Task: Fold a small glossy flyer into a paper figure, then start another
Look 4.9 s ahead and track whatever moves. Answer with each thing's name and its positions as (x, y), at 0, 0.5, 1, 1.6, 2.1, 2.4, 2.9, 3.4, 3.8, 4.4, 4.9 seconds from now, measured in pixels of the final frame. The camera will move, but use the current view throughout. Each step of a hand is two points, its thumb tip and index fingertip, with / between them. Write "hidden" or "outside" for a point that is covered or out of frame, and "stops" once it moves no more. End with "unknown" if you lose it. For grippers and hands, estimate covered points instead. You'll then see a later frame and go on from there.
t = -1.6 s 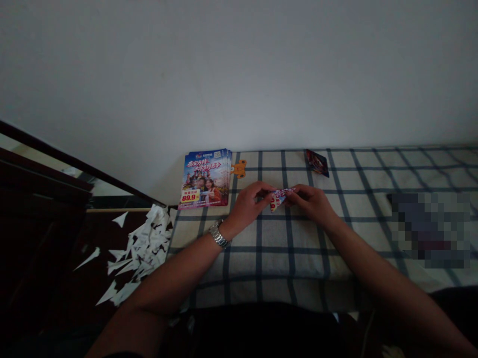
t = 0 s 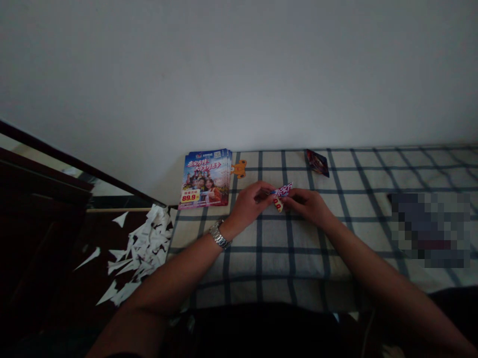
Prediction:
folded colorful glossy flyer: (281, 195) (281, 196) (279, 189) (280, 186) (280, 187) (280, 188) (281, 193) (281, 193) (279, 195) (278, 182) (286, 181)
left hand: (277, 198)/(274, 192) (278, 199)/(276, 195) (274, 194)/(270, 194) (274, 193)/(273, 191) (273, 192)/(270, 193) (274, 193)/(270, 194) (273, 194)/(272, 194) (273, 196)/(275, 194) (273, 197)/(274, 192) (275, 190)/(274, 184) (284, 189)/(283, 181)
right hand: (283, 201)/(283, 205) (283, 201)/(287, 208) (283, 203)/(281, 205) (283, 200)/(282, 205) (283, 201)/(284, 206) (283, 202)/(285, 206) (285, 198)/(282, 198) (285, 199)/(284, 200) (283, 198)/(282, 202) (276, 189)/(275, 192) (285, 186)/(282, 188)

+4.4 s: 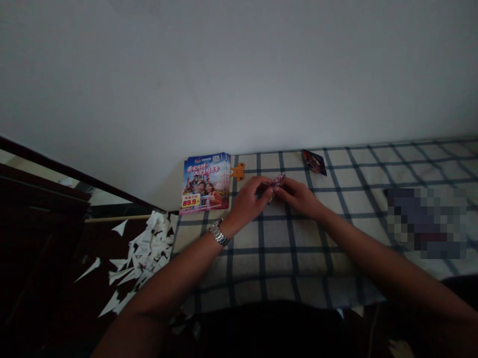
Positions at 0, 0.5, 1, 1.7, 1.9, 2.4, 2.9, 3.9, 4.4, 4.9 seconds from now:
left hand: (274, 190)/(273, 185) (283, 190)/(282, 182) (282, 196)/(278, 184) (278, 192)/(277, 181) (280, 194)/(277, 181) (282, 196)/(276, 182) (283, 196)/(277, 183) (272, 187)/(276, 180) stops
right hand: (275, 190)/(275, 193) (284, 187)/(281, 189) (280, 193)/(280, 193) (281, 192)/(278, 184) (281, 191)/(277, 184) (281, 191)/(276, 184) (281, 192)/(276, 184) (284, 187)/(279, 180) stops

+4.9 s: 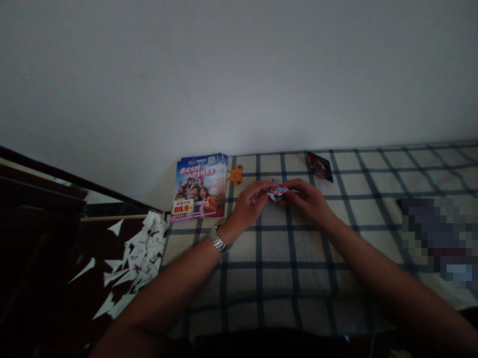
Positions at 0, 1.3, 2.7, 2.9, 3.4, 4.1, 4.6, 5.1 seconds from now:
folded colorful glossy flyer: (277, 193) (277, 193) (276, 198) (277, 199) (278, 205) (278, 203) (279, 201) (277, 196)
left hand: (270, 193)/(278, 188) (277, 196)/(272, 192) (277, 193)/(275, 194) (277, 194)/(274, 196) (279, 198)/(277, 199) (278, 195)/(275, 199) (277, 193)/(275, 194) (273, 189)/(270, 193)
right hand: (286, 194)/(283, 188) (277, 206)/(280, 197) (280, 201)/(280, 205) (279, 203)/(281, 208) (281, 199)/(281, 206) (283, 197)/(283, 206) (284, 194)/(283, 201) (281, 198)/(281, 203)

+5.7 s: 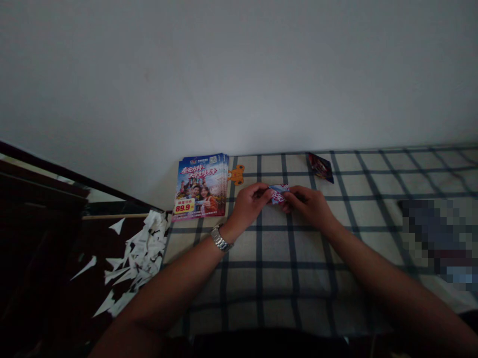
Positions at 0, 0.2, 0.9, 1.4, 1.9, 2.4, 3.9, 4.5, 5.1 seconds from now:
left hand: (275, 191)/(272, 194) (275, 191)/(271, 195) (276, 192)/(274, 194) (278, 196)/(276, 197) (277, 194)/(275, 194) (274, 190)/(271, 191) (275, 192)/(274, 193) (260, 181)/(258, 182) (261, 182)/(258, 182)
right hand: (284, 194)/(282, 198) (283, 195)/(282, 199) (282, 198)/(282, 201) (283, 196)/(283, 197) (282, 197)/(281, 200) (280, 201)/(279, 204) (286, 194)/(286, 195) (296, 184)/(294, 183) (292, 189)/(289, 186)

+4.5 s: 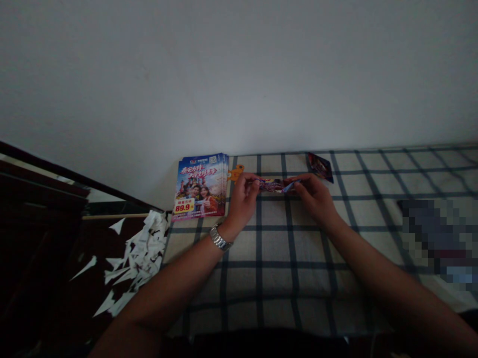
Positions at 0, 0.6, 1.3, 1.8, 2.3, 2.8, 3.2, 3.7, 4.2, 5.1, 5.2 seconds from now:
folded colorful glossy flyer: (275, 186) (276, 189) (276, 189) (276, 191) (276, 191) (276, 192) stops
left hand: (259, 181)/(258, 182) (261, 181)/(258, 182) (277, 201)/(271, 186) (274, 196)/(272, 189) (273, 196)/(271, 191) (273, 196)/(271, 191) (276, 200)/(277, 195) (277, 199)/(276, 190) (276, 197)/(274, 193) (277, 197)/(274, 197) (276, 197)/(274, 197)
right hand: (295, 184)/(293, 182) (291, 189)/(289, 186) (286, 193)/(291, 186) (284, 198)/(291, 190) (285, 196)/(292, 191) (283, 198)/(290, 187) (282, 201)/(284, 189) (282, 199)/(284, 189) (281, 197)/(286, 191) (282, 197)/(285, 195) (282, 198)/(284, 195)

